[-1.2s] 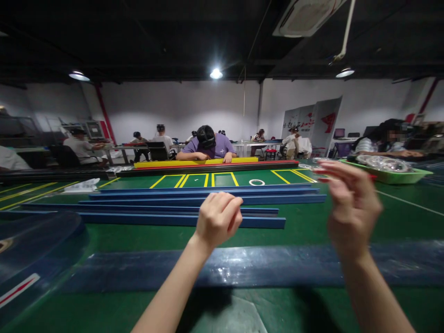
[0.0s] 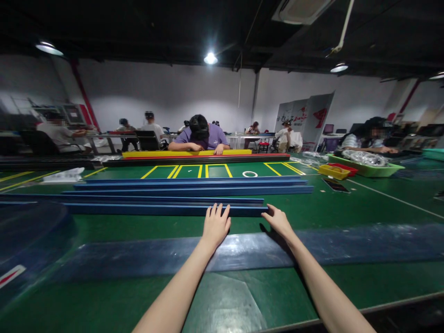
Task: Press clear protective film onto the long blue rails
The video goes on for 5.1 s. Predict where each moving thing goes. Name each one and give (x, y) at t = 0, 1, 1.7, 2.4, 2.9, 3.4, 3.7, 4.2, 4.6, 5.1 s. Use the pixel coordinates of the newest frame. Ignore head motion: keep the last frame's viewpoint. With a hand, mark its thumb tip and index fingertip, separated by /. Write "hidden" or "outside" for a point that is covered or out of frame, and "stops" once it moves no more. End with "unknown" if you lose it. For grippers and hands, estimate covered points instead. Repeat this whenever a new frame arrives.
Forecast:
clear protective film strip: (250, 251) (256, 250) (255, 250) (253, 218) (218, 213) (216, 208) (216, 204) (220, 206) stops
left hand: (229, 218)/(230, 206) (227, 218)/(228, 207) (227, 217)/(228, 208) (224, 217)/(223, 219) (211, 208)/(214, 206) (206, 210)/(206, 205) (211, 210)/(212, 201) (214, 212)/(213, 203) (211, 211)/(209, 204) (203, 212)/(200, 204)
right hand: (264, 212)/(267, 205) (265, 238)/(268, 234) (264, 235)/(268, 238) (271, 207)/(272, 211) (267, 203)/(268, 205) (259, 208)/(257, 198) (258, 209)/(257, 195) (253, 214)/(252, 201) (254, 213)/(251, 203) (283, 205)/(277, 211)

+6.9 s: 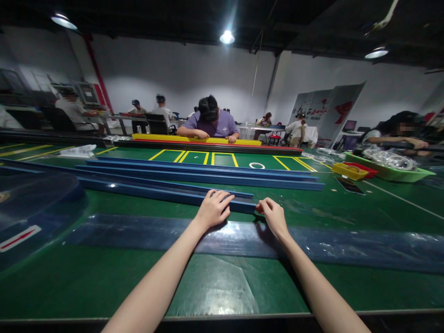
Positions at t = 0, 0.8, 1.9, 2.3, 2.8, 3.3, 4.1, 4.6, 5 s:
clear protective film strip: (198, 195) (191, 194) (186, 194) (183, 194) (179, 192) (176, 192) (172, 191) (168, 190) (165, 189)
left hand: (229, 206)/(235, 198) (224, 199)/(223, 200) (229, 203)/(230, 199) (231, 205)/(232, 202) (232, 207)/(236, 199) (230, 204)/(232, 199) (229, 209)/(236, 200) (226, 204)/(231, 199) (229, 209)/(237, 201)
right hand: (260, 200)/(259, 210) (254, 206)/(257, 204) (250, 209)/(249, 204) (252, 207)/(251, 202) (246, 213)/(242, 202) (250, 209)/(248, 203) (247, 214)/(242, 203) (254, 208)/(252, 205) (258, 208)/(254, 199)

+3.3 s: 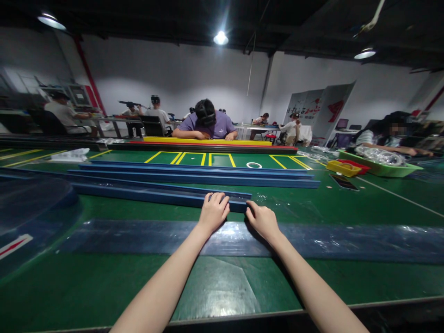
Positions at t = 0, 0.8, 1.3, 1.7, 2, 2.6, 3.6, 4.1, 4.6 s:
clear protective film strip: (173, 194) (170, 193) (166, 193) (163, 192) (158, 191) (155, 190) (150, 190) (148, 189) (146, 188)

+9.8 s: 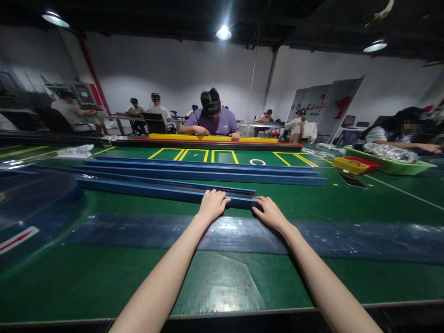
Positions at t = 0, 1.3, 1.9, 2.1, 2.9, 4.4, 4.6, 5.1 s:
long blue channel rail: (144, 187) (145, 187) (145, 188) (144, 187) (144, 187) (145, 187) (146, 187) (158, 190)
clear protective film strip: (148, 183) (149, 184) (148, 184) (148, 184) (148, 184) (149, 183) (149, 183) (161, 186)
right hand: (253, 208)/(250, 203) (253, 208)/(250, 202) (254, 207)/(250, 203) (254, 207)/(250, 203) (254, 208)/(250, 203) (232, 191)/(235, 191) (234, 191)/(235, 193) (267, 192)/(265, 194)

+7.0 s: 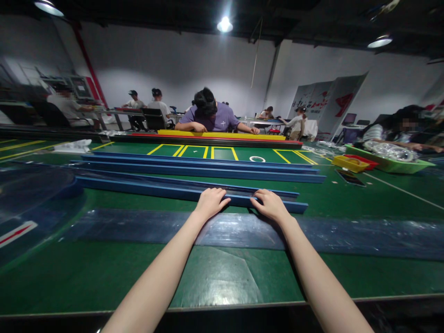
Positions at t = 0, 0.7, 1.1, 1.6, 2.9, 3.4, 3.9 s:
long blue channel rail: (180, 189) (180, 189) (180, 189) (181, 189) (182, 189) (192, 192) (204, 193)
clear protective film strip: (182, 185) (182, 185) (181, 185) (182, 185) (183, 186) (193, 188) (204, 189)
right hand: (251, 199)/(253, 202) (251, 199)/(253, 202) (250, 199)/(252, 202) (250, 195)/(251, 199) (243, 190)/(244, 191) (256, 193)/(253, 190) (268, 194)/(265, 190)

